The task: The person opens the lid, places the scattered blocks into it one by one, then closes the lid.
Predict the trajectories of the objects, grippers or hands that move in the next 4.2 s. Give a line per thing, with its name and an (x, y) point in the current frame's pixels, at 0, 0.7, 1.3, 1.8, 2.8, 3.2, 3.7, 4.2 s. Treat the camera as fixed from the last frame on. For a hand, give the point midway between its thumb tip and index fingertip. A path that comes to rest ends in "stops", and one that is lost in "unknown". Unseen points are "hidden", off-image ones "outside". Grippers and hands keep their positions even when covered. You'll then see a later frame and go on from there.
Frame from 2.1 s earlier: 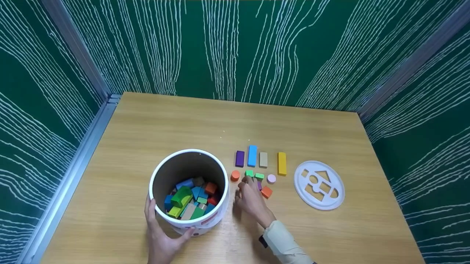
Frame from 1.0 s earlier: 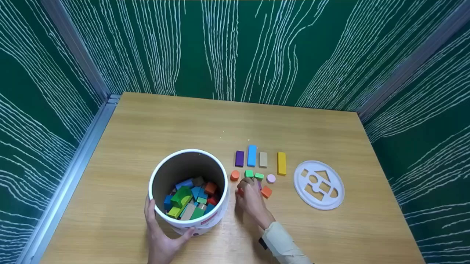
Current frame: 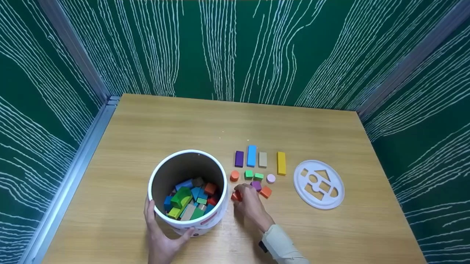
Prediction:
orange cube block: (236, 197) (236, 194) (237, 194) (238, 192) (243, 186) (244, 183) (245, 181) (243, 179)
right hand: (244, 194) (243, 192) (243, 192) (244, 190) (247, 185) (248, 183) (248, 181) (247, 178)

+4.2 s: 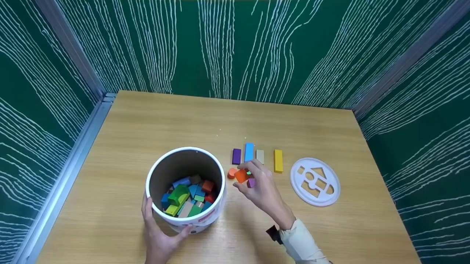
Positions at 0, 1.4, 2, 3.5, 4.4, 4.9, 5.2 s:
orange cube block: (241, 176) (233, 173) (229, 175) (208, 183) (187, 196) stops
right hand: (245, 175) (236, 173) (231, 175) (212, 182) (210, 184) (210, 188) (212, 183)

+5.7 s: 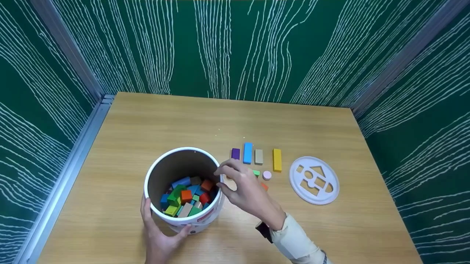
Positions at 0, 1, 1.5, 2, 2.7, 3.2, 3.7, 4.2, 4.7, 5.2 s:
right hand: (225, 179) (245, 179) (248, 181) (251, 182) (252, 182) (253, 182) (251, 185) stops

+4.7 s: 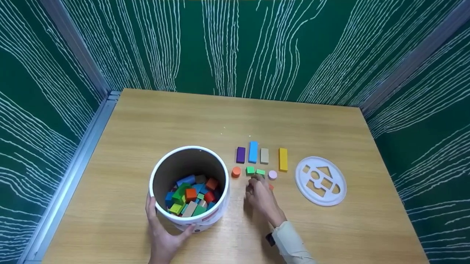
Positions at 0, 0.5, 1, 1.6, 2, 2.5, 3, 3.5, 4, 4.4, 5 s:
purple hexagonal block: hidden hidden (247, 187) (248, 187) (249, 187) (249, 189) (249, 187) (249, 186) (250, 183) (251, 181) (251, 178)
right hand: (257, 185) (257, 187) (253, 186) (255, 185) (255, 185) (256, 188) (255, 186) (254, 183) (253, 180) (253, 179) (252, 176)

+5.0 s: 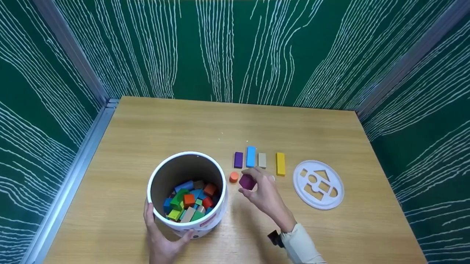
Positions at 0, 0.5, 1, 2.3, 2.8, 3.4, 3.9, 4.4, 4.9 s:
purple hexagonal block: (248, 182) (246, 178) (242, 175) (227, 175) (219, 180) (213, 184) (209, 186) (198, 197) (198, 197)
right hand: (249, 180) (247, 177) (244, 174) (228, 174) (219, 179) (213, 183) (209, 185) (208, 185) (208, 189)

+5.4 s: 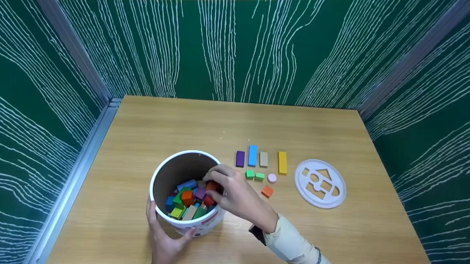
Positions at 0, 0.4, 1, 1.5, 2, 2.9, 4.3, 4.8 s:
right hand: (214, 186) (223, 183) (238, 182) (247, 186) (258, 187) (267, 189) (272, 191) (273, 193)

